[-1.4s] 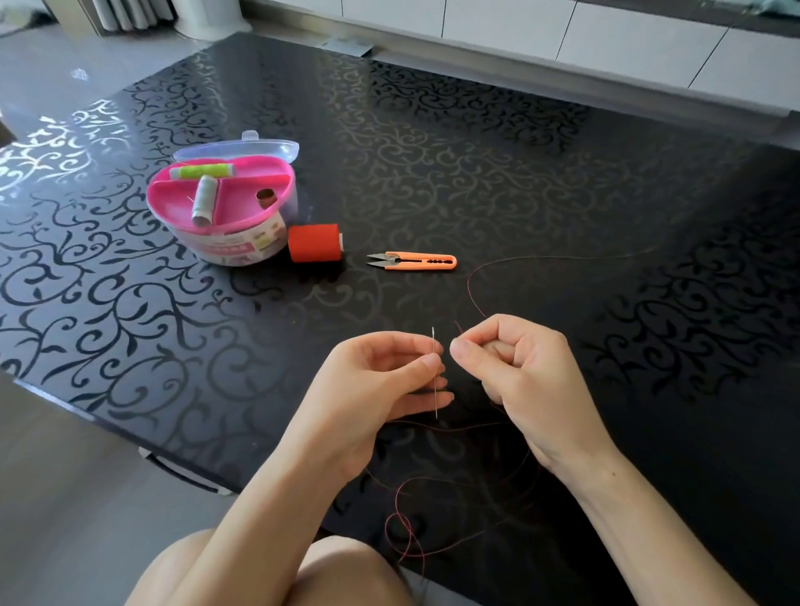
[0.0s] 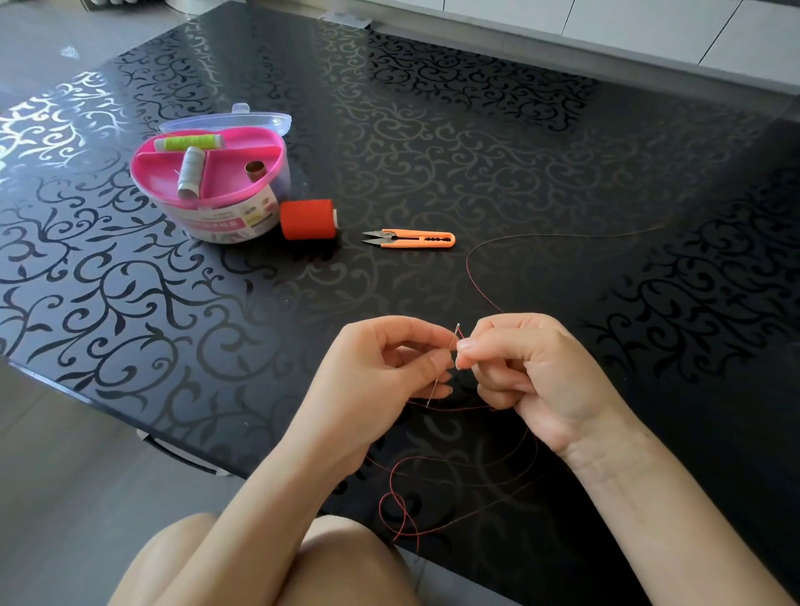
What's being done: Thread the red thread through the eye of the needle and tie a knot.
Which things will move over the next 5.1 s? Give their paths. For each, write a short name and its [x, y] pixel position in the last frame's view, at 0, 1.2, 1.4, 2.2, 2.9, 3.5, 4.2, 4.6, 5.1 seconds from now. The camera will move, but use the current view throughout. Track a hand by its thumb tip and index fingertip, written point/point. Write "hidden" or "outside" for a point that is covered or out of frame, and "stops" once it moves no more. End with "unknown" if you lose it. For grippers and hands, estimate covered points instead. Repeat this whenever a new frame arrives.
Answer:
silver sewing needle: [442, 367] [430, 351] [425, 352] [412, 337] [448, 351] stops
left hand: [448, 355]/[465, 345] [457, 332]/[463, 343] [453, 329]/[455, 341] [431, 309]/[440, 320] [458, 351]/[462, 328] [455, 353]/[462, 331] [458, 353]/[464, 334] [454, 354]/[461, 332] [454, 351]/[457, 332]
right hand: [459, 360]/[477, 377] [461, 369]/[483, 384] [449, 365]/[453, 375] [446, 320]/[448, 338] [461, 310]/[458, 323] [458, 314]/[452, 326] stops

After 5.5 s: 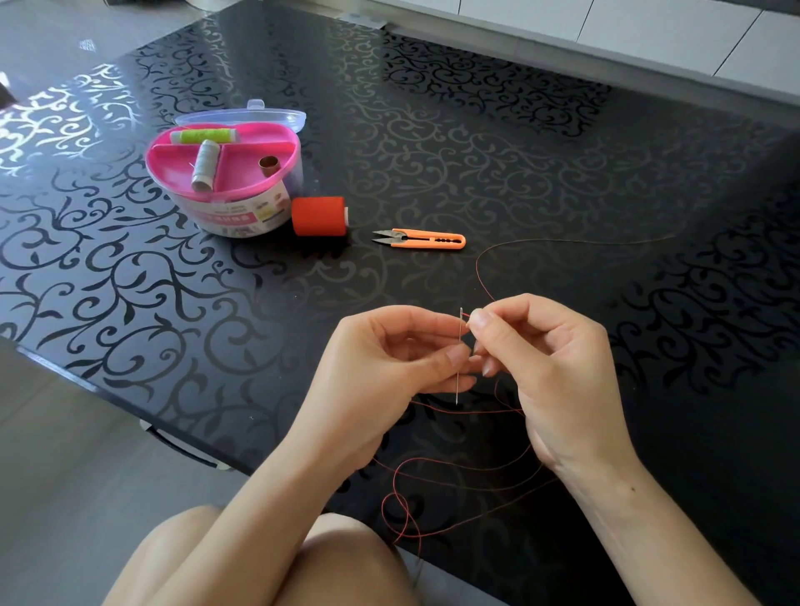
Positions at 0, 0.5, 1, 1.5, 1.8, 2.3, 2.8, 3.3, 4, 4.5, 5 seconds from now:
silver sewing needle: [459, 355] [459, 355] [460, 356] [457, 356] [455, 356] [471, 362] [469, 385] [541, 415] hidden hidden hidden
length of red thread: [435, 460] [436, 459] [437, 460] [436, 460] [437, 461] [434, 461] [433, 461] [482, 468] hidden hidden hidden
left hand: [464, 354]/[468, 334] [464, 354]/[468, 334] [466, 356]/[471, 334] [466, 355]/[470, 335] [465, 352]/[457, 334] [462, 323]/[466, 312] [422, 279]/[435, 307] [178, 208]/[192, 230] unknown
right hand: [471, 315]/[460, 330] [472, 313]/[463, 330] [467, 312]/[463, 332] [465, 311]/[460, 329] [463, 312]/[458, 330] [456, 308]/[463, 353] [447, 331]/[464, 380] [478, 356]/[501, 379] unknown

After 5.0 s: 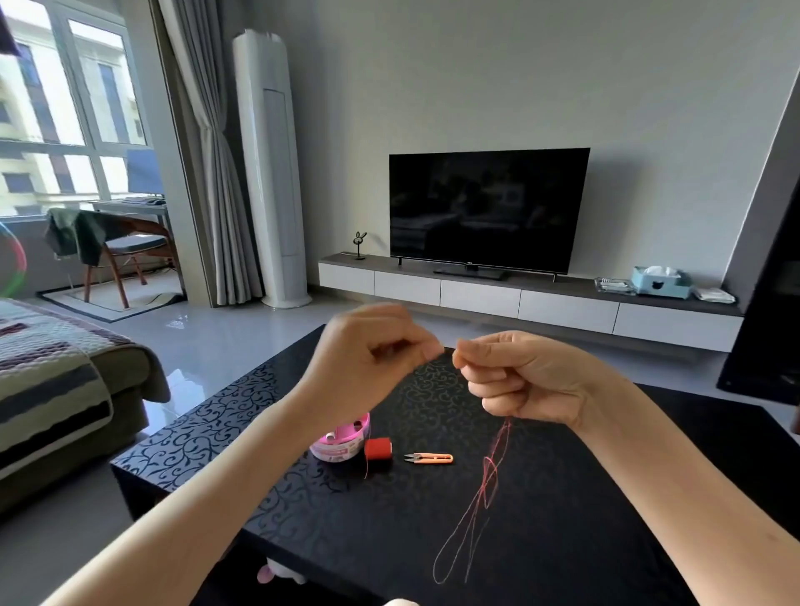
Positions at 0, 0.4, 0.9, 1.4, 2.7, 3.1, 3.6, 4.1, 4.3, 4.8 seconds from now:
silver sewing needle: [413, 264] [384, 215] [405, 142] hidden [455, 132] [472, 76] [526, 89] [606, 155] [598, 271] [587, 433]
length of red thread: [489, 481] [458, 494] [402, 388] [423, 442] [408, 392] [452, 315] [457, 277] [424, 356] [428, 382] [414, 491]
left hand: [444, 348]/[439, 350] [387, 245]/[396, 256] [405, 176]/[413, 188] [321, 219]/[327, 225] [388, 299]/[398, 305] [395, 329]/[405, 341] [397, 395]/[407, 400] [317, 470]/[327, 457] [287, 486]/[296, 475] [219, 528]/[230, 511]
right hand: [453, 354]/[460, 371] [464, 365]/[426, 401] [387, 492]/[381, 465] [532, 521]/[523, 531] [435, 150]/[422, 167] [449, 97]/[436, 116] [506, 93]/[492, 112] [576, 169]/[562, 179] [580, 251]/[567, 260] [578, 438]/[571, 444]

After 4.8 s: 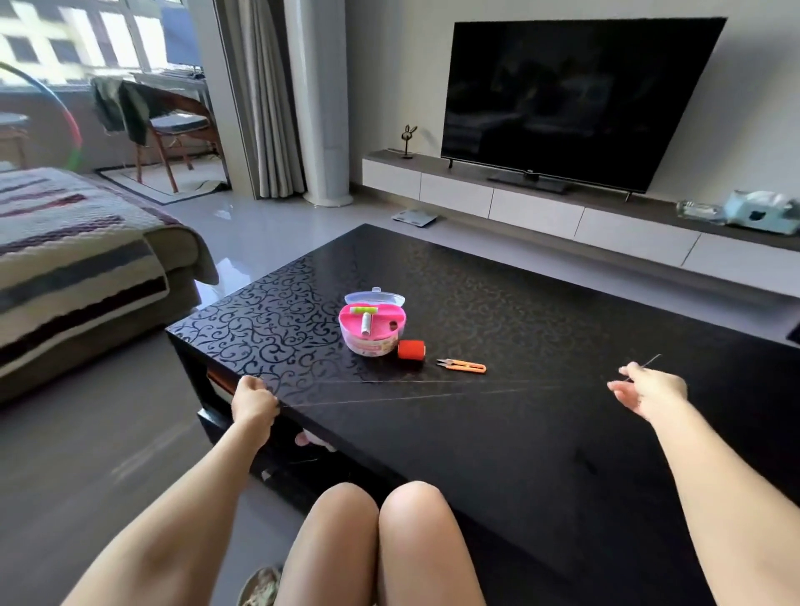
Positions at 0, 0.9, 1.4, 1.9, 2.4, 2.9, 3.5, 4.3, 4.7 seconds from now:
silver sewing needle: [644, 365] [604, 393] stops
length of red thread: [444, 394] [414, 408] [352, 400] [402, 439] [425, 388] [441, 376] [458, 346] [491, 411] [399, 436]
left hand: [260, 398]/[270, 385] [319, 373]/[328, 377] [351, 379]/[346, 396] [320, 450]/[315, 470] [323, 469]/[325, 478] [392, 362]/[394, 362] [440, 374]/[449, 382] [412, 380]/[421, 385] [404, 369]/[399, 359]
right hand: [629, 369]/[619, 374] [491, 350]/[497, 333] [344, 397]/[351, 431] [402, 429]/[429, 455] [424, 366]/[456, 388] [440, 341]/[469, 366] [457, 322]/[476, 344] [493, 362]/[505, 394] [407, 346]/[378, 329]

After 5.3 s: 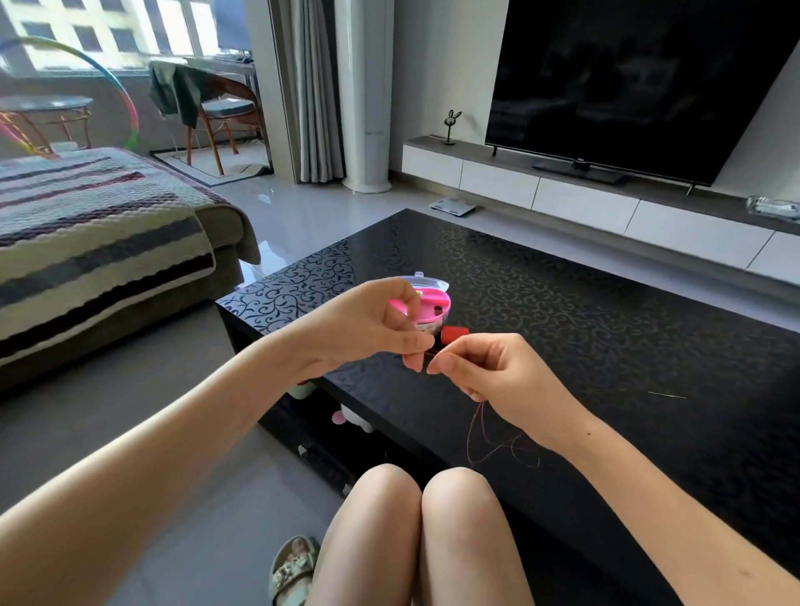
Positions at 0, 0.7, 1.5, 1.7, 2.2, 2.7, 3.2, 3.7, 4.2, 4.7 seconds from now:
length of red thread: [479, 419] [496, 406] [518, 404] [510, 416] [490, 426] [511, 437] [517, 440] stops
left hand: [435, 344]/[421, 328] [426, 320]/[442, 343] [468, 372]/[448, 371] [457, 357]/[423, 369] [457, 328]/[460, 324] [473, 381]/[438, 375] [473, 388]/[430, 379] [469, 401]/[437, 387] [475, 394]/[453, 381] [412, 339]/[408, 327]
right hand: [434, 357]/[426, 371] [469, 343]/[463, 363] [484, 333]/[490, 350] [468, 339]/[466, 352] [447, 347]/[434, 356] [451, 378]/[445, 391] [459, 382]/[455, 393] [457, 387]/[454, 398] [462, 389]/[457, 402] [473, 384]/[469, 403]

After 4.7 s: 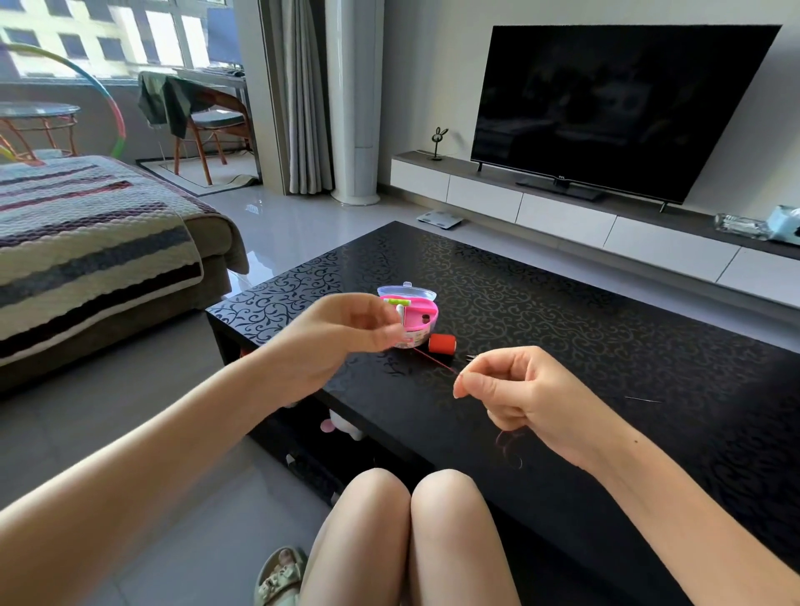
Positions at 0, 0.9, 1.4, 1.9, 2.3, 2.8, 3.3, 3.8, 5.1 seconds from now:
silver sewing needle: [642, 400] [558, 485] [531, 515] [539, 504] [425, 439] hidden hidden hidden [531, 256]
length of red thread: [500, 431] [496, 396] [483, 389] [488, 278] [447, 246] [451, 311] [471, 375] [469, 368] [418, 390]
left hand: [403, 341]/[399, 330] [218, 324]/[238, 328] [449, 285]/[454, 320] [499, 215]/[477, 228] [456, 53]/[439, 69] [295, 110]/[284, 110] [253, 166]/[249, 174] [230, 204]/[229, 214] [186, 315]/[179, 326]
right hand: [458, 381]/[455, 399] [448, 346]/[449, 355] [436, 326]/[435, 336] [468, 327]/[435, 311] [440, 365]/[431, 360] [469, 405]/[478, 415] [511, 429]/[508, 444] [538, 427]/[544, 435] [516, 263]/[529, 278]

